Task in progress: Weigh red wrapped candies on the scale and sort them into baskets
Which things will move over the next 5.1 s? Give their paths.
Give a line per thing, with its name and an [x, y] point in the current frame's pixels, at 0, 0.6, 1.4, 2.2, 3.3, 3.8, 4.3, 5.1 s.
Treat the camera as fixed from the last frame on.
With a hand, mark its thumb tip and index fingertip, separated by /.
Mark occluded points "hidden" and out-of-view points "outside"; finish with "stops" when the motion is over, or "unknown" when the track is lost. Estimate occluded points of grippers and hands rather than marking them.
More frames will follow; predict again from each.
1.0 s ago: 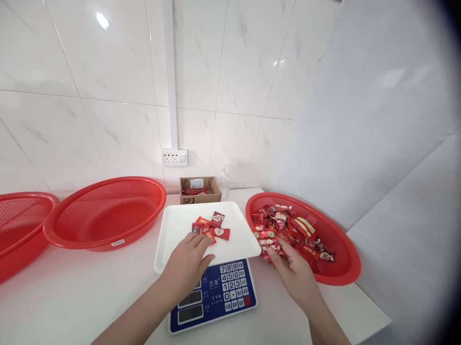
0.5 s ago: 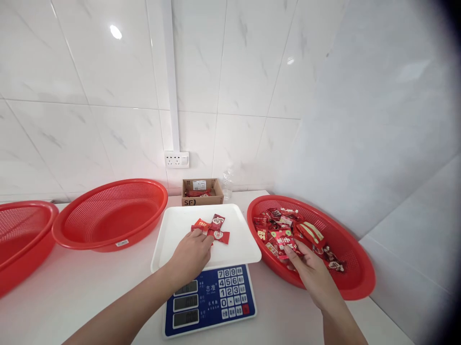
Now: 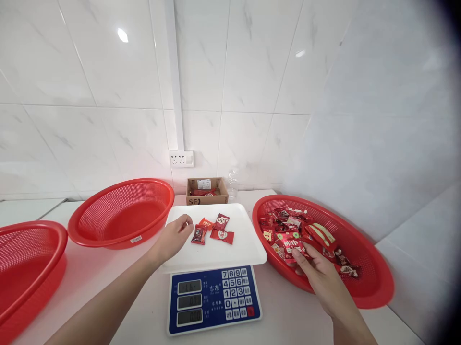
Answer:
red candy packet with white lettering: [291, 244] [289, 244] [288, 245] [288, 243] [207, 220] stops
red candy with dark label: [199, 235] [209, 239] stops
small red wrapped candy: hidden hidden [208, 227] [176, 240] [136, 270] [140, 274] stops
left hand: [190, 225]/[192, 228] [209, 246]/[209, 235] [200, 227]/[209, 223] [189, 234]/[193, 226] [152, 258]/[157, 256] [155, 262]/[159, 259] stops
right hand: [291, 251]/[289, 240] [289, 251]/[288, 241] [289, 251]/[288, 240] [288, 250]/[288, 239] [213, 221]/[210, 216] [215, 226]/[211, 217] [226, 225]/[219, 220] [227, 225]/[221, 220]

